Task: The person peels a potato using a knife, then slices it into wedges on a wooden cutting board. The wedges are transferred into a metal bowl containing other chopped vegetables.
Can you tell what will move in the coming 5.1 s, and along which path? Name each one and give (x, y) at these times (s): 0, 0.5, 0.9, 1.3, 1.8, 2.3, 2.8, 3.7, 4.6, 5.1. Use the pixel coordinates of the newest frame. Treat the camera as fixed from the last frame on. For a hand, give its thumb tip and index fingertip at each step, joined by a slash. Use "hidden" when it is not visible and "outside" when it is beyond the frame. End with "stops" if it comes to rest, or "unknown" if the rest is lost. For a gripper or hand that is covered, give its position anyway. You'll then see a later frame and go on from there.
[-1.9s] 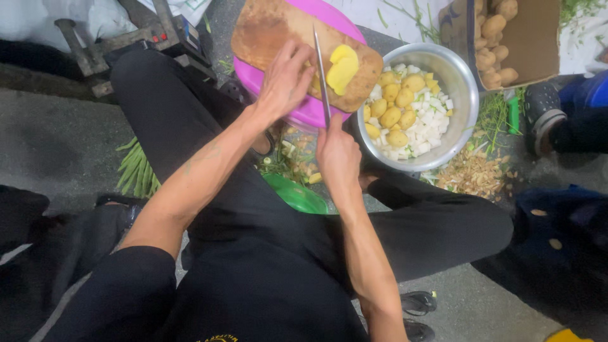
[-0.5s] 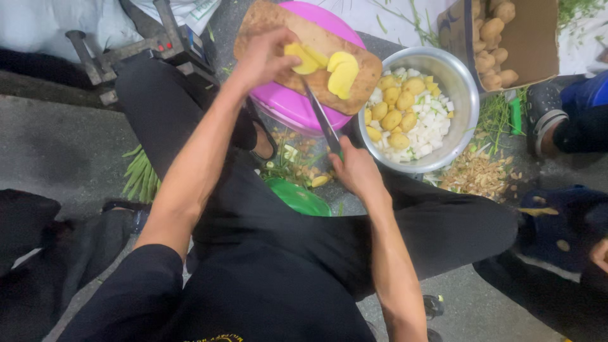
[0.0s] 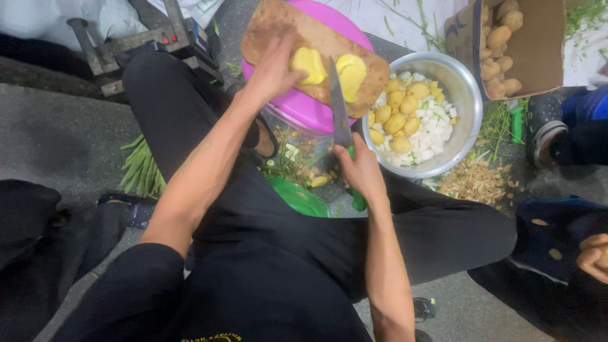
green-handled knife: (341, 123) (321, 99) (313, 86) (309, 92) (330, 102) (373, 124) (340, 105) (326, 80) (383, 129) (364, 118)
small batch of potato slices: (308, 66) (305, 68) (307, 64) (308, 68) (308, 69) (314, 65) (301, 56) (291, 47) (358, 96) (360, 95)
left hand: (303, 76)/(297, 43) (299, 80)/(302, 56) (293, 73)/(301, 53) (299, 81)/(296, 55) (300, 93)/(300, 58) (292, 78)/(311, 65) (307, 64)/(301, 38) (301, 53)/(287, 36) (351, 109)/(360, 84) (343, 99)/(360, 85)
right hand: (336, 146)/(343, 146) (317, 130)/(330, 126) (312, 118)/(323, 114) (306, 119)/(318, 111) (325, 126)/(332, 114) (360, 142)/(373, 137) (314, 121)/(346, 103) (310, 119)/(332, 91) (371, 150)/(381, 145) (354, 158)/(365, 154)

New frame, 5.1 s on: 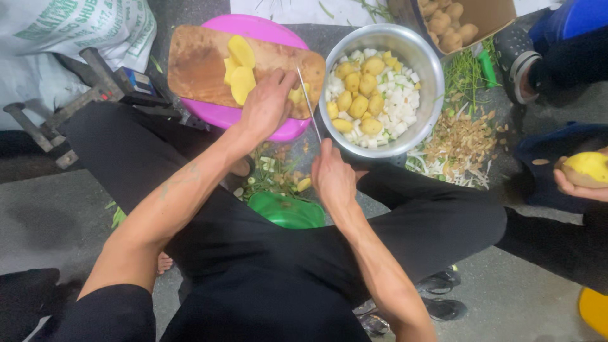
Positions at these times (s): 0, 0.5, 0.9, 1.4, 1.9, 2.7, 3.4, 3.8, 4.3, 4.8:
green-handled knife: (313, 114) (313, 121) (312, 112) (311, 122) (305, 115) (353, 110) (389, 102) (371, 106) (320, 115) (297, 110)
stack of potato slices: (239, 70) (239, 70) (239, 70) (239, 70) (239, 70) (239, 70) (259, 74) (263, 84) (280, 92) (270, 88)
left hand: (284, 103)/(295, 84) (286, 102)/(292, 84) (280, 100)/(285, 80) (277, 98)/(284, 84) (278, 98)/(282, 86) (303, 101)/(298, 63) (249, 58)/(227, 39) (269, 94)/(260, 72) (273, 102)/(284, 75) (273, 94)/(281, 78)
right hand: (315, 157)/(325, 150) (318, 160)/(327, 152) (318, 159)/(327, 151) (317, 160)/(326, 149) (315, 157)/(324, 150) (347, 145)/(356, 137) (372, 133)/(381, 130) (356, 135)/(365, 132) (317, 147)/(330, 136) (301, 147)/(310, 142)

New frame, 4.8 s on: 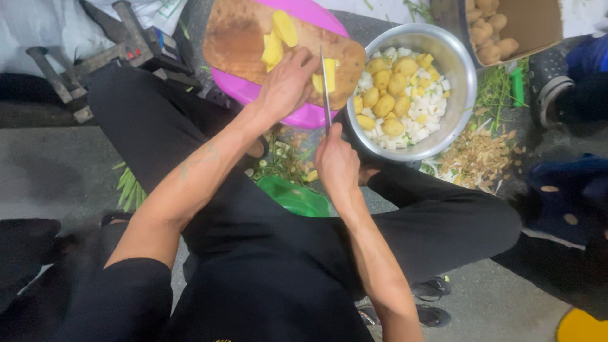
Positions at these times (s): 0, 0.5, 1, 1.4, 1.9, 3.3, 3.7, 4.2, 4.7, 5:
green-handled knife: (326, 103) (339, 101) (333, 105) (333, 117) (360, 118) (329, 111) (328, 112) (324, 110) (334, 114) (406, 105)
stack of potato slices: (325, 77) (326, 78) (327, 77) (326, 88) (329, 88) (318, 86) (327, 83) (325, 81) (316, 84) (339, 74)
left hand: (305, 83)/(317, 68) (308, 87)/(321, 65) (308, 88)/(326, 64) (308, 97)/(325, 69) (314, 84)/(333, 68) (300, 98)/(315, 72) (305, 90)/(317, 72) (301, 85)/(312, 70) (302, 92)/(307, 65) (327, 91)/(332, 61)
right hand: (324, 140)/(334, 137) (334, 138)/(347, 130) (330, 141)/(340, 137) (330, 144)/(343, 133) (349, 144)/(360, 137) (328, 147)/(339, 142) (325, 148)/(334, 143) (323, 144)/(334, 136) (330, 139)/(341, 133) (388, 127)/(393, 120)

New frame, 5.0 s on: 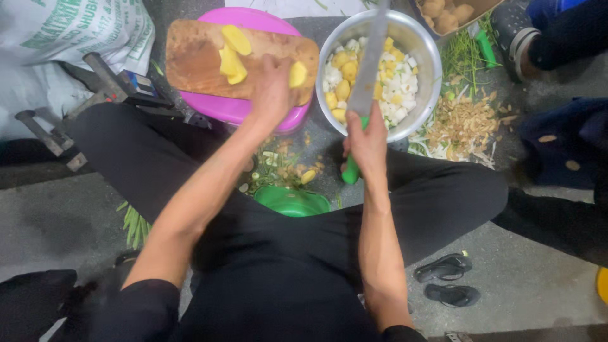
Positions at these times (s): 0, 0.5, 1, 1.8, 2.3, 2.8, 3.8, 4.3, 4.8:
green-handled knife: (364, 90) (386, 94) (347, 99) (308, 114) (316, 119) (329, 121) (313, 113) (306, 119) (306, 116)
stack of potato slices: (297, 74) (295, 82) (293, 90) (293, 94) (293, 96) (290, 93) (293, 96) (290, 98) (286, 97)
left hand: (293, 93)/(291, 64) (267, 39)/(256, 17) (288, 92)/(291, 73) (276, 97)/(290, 77) (282, 97)/(298, 88) (278, 97)/(291, 80) (290, 107)/(290, 83) (286, 106)/(292, 86) (279, 107)/(285, 85)
right hand: (351, 114)/(356, 107) (368, 117)/(372, 112) (337, 125)/(345, 117) (320, 143)/(327, 136) (329, 147)/(335, 137) (336, 154)/(347, 146) (313, 145)/(324, 137) (308, 156)/(319, 151) (311, 151)/(322, 142)

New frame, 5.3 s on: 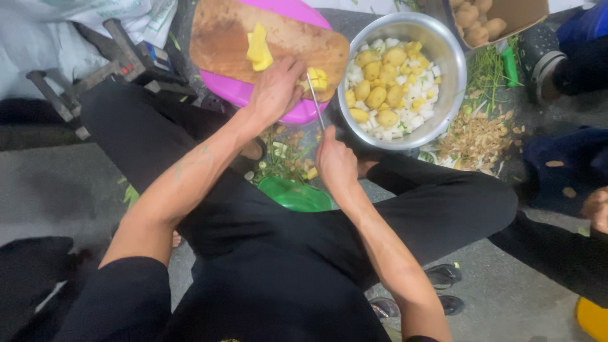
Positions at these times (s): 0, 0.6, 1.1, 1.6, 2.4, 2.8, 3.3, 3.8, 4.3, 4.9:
green-handled knife: (316, 107) (376, 97) (419, 90) (379, 92) (361, 101) (326, 107) (322, 105) (320, 103) (310, 98) (307, 92)
stack of potato slices: (315, 79) (328, 81) (268, 51) (264, 49) (307, 73) (304, 74) (300, 77) (301, 75) (299, 82) (300, 80)
left hand: (295, 90)/(300, 77) (324, 91)/(329, 70) (327, 65)/(337, 40) (265, 58)/(250, 28) (309, 97)/(303, 53) (309, 95)/(296, 59) (285, 84)/(294, 69) (285, 80)/(291, 70) (282, 79)/(293, 69) (282, 80)/(291, 66)
right hand: (320, 143)/(329, 138) (367, 126)/(375, 121) (396, 117)/(401, 115) (364, 120)/(370, 119) (351, 123)/(364, 115) (325, 139)/(338, 133) (323, 139)/(336, 133) (322, 138)/(333, 133) (314, 134)/(325, 128) (315, 127)/(324, 116)

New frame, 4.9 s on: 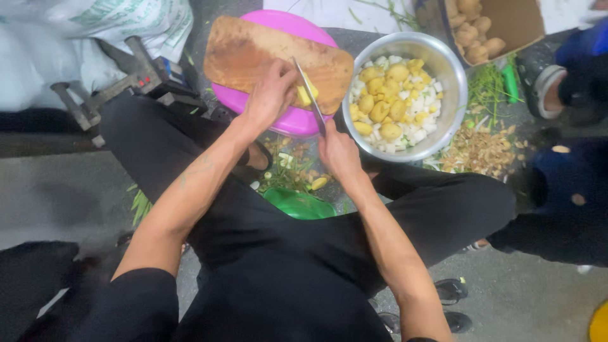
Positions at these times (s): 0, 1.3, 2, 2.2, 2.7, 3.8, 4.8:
green-handled knife: (313, 105) (316, 110) (323, 110) (326, 110) (457, 120) (512, 117) (358, 97)
stack of potato slices: (307, 93) (315, 85) (320, 80) (317, 82) (341, 68) hidden hidden
left hand: (290, 93)/(299, 79) (296, 97)/(305, 79) (307, 98)/(314, 74) (307, 96)/(311, 72) (340, 84)/(341, 51) (398, 116)/(405, 96) (315, 73)/(308, 40)
right hand: (321, 138)/(330, 127) (313, 149)/(325, 145) (318, 147)/(328, 142) (324, 148)/(336, 143) (434, 150)/(448, 141) (495, 134)/(507, 130) (353, 130)/(367, 120)

